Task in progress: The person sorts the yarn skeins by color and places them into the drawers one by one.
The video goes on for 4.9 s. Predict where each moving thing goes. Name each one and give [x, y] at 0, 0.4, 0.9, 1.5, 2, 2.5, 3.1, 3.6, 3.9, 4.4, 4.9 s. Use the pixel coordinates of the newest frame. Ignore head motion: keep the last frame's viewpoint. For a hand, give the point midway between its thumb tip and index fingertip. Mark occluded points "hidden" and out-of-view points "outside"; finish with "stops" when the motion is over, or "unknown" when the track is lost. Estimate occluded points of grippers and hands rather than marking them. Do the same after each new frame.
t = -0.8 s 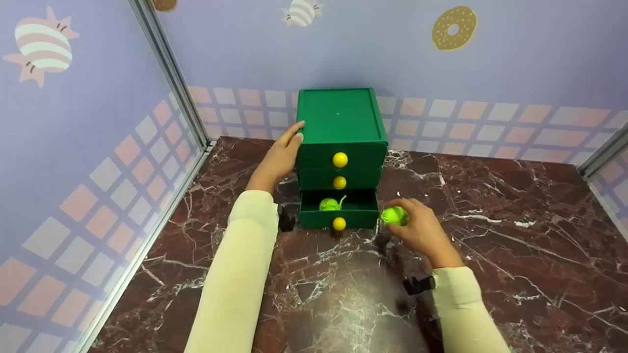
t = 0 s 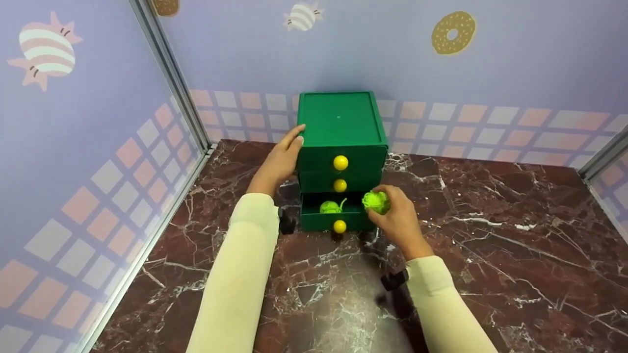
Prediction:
lime green yarn skein: [375, 202] [367, 199] [363, 200] [355, 210] [355, 205] [355, 205] [355, 205] [355, 205] [355, 205] hidden hidden
green plastic drawer with yellow knob: [339, 220] [339, 220] [339, 220] [339, 220] [339, 220] [338, 220] [336, 217] [334, 211] [334, 207] [333, 202] [332, 200]
right hand: [367, 196] [360, 195] [355, 194] [356, 200] [353, 208] [338, 222] [334, 223] [335, 215] [335, 211] [335, 205] [335, 203]

